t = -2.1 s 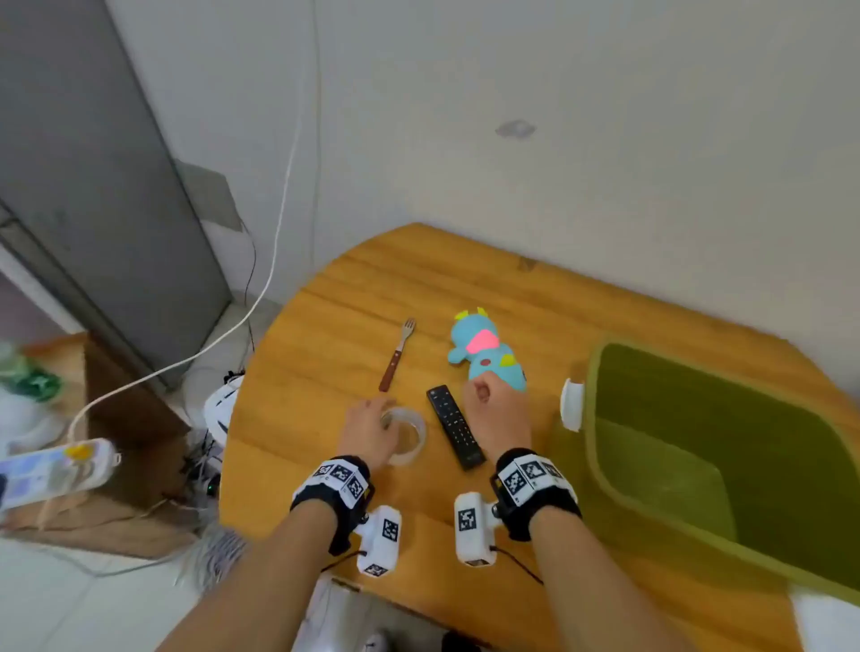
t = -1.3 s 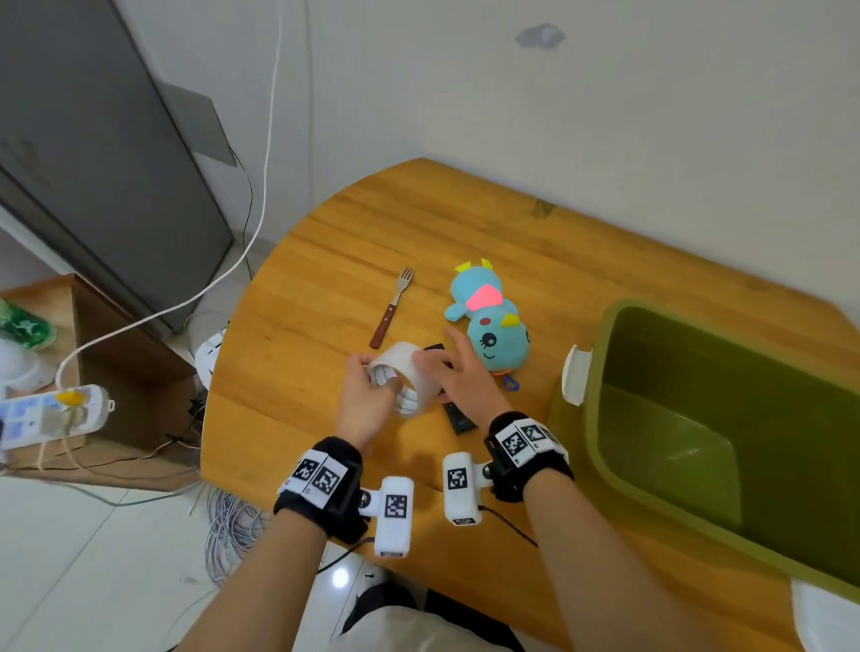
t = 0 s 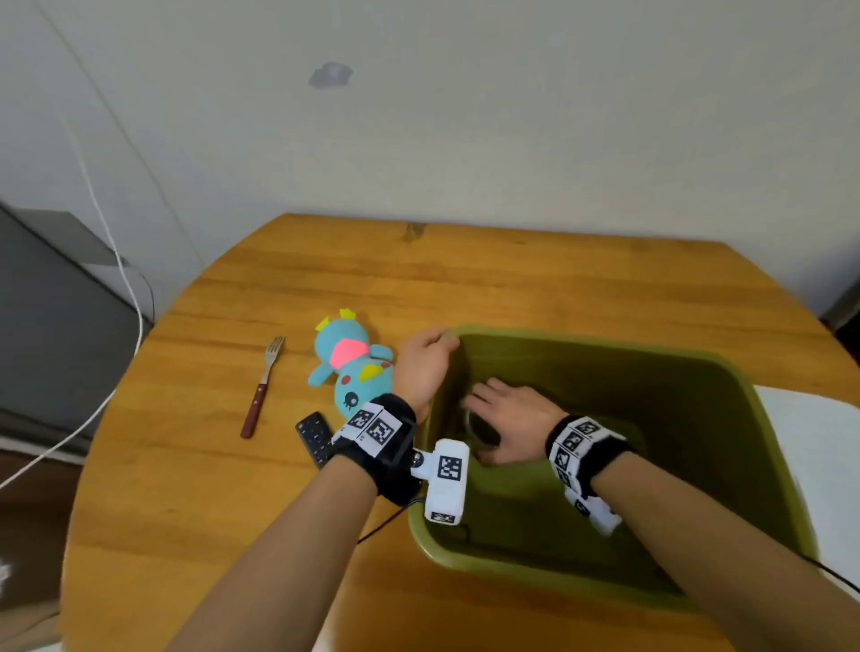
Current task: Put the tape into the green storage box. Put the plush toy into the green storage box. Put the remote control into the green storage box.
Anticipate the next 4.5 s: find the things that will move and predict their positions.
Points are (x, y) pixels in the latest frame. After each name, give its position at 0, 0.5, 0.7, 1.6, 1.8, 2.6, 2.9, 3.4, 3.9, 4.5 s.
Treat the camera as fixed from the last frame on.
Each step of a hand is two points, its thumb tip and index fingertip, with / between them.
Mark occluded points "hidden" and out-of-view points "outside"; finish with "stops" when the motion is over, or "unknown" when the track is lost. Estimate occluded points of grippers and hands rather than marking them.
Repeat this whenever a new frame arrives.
blue plush toy: (352, 363) (352, 363) (352, 363) (344, 367) (351, 366) (444, 257) (564, 376) (574, 433) (575, 438) (592, 435)
left hand: (457, 340)/(471, 336) (454, 340)/(459, 329) (456, 340)/(461, 345) (349, 438)/(358, 447) (330, 476)/(338, 481) (447, 351)/(445, 359) (456, 355)/(440, 347) (451, 352)/(430, 344) (339, 385)/(340, 392) (334, 428)/(317, 440)
right hand: (478, 457)/(466, 406) (476, 455)/(471, 417) (468, 431)/(469, 397) (305, 367)/(352, 308) (342, 380)/(369, 326) (413, 262)/(451, 201) (546, 394)/(545, 324) (578, 450)/(571, 401) (586, 415)/(581, 381) (501, 370)/(518, 358)

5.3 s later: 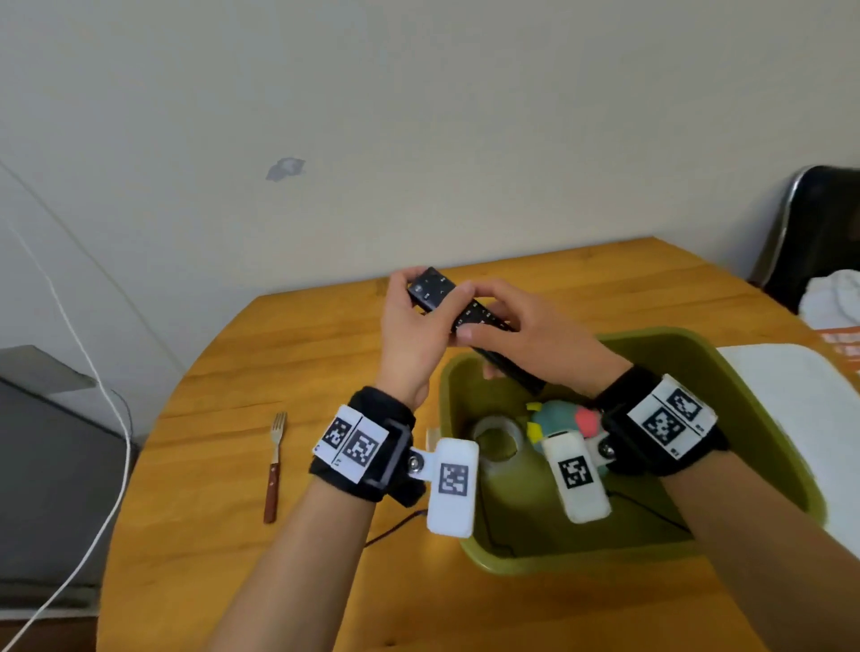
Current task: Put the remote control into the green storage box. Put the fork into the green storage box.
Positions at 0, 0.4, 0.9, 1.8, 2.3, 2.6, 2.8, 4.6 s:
black remote control: (476, 327) (558, 409) (505, 498) (517, 488) stops
fork with wooden handle: (274, 467) (274, 467) (274, 467) (274, 467) (286, 454) (339, 401) (404, 326) hidden
left hand: (466, 286)/(437, 276) (450, 349)/(451, 353) (449, 361)/(445, 365) (313, 422)/(320, 423) (295, 473)/(286, 475) (336, 387)/(336, 385) (403, 355)/(393, 335) (441, 370)/(439, 369)
right hand: (460, 324)/(452, 295) (554, 434)/(540, 399) (525, 510)/(506, 476) (487, 408)/(524, 426) (419, 341)/(449, 367) (387, 333)/(393, 346) (387, 314)/(384, 317) (522, 496)/(517, 492)

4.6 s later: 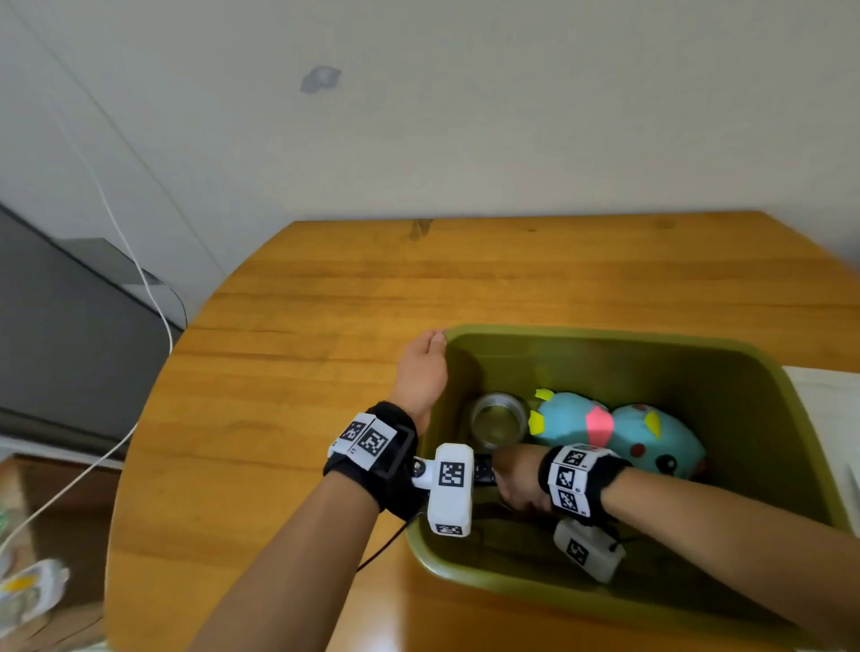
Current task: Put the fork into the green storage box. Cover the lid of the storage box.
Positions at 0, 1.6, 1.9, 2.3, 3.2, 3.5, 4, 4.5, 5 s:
white storage box lid: (830, 437) (830, 437) (830, 437) outside outside (735, 479) (635, 499) (639, 498) (609, 472)
right hand: (506, 483)/(503, 477) outside outside outside outside (641, 410)/(620, 372) (581, 459)/(555, 423) (589, 461)/(563, 428) (731, 357)/(734, 342)

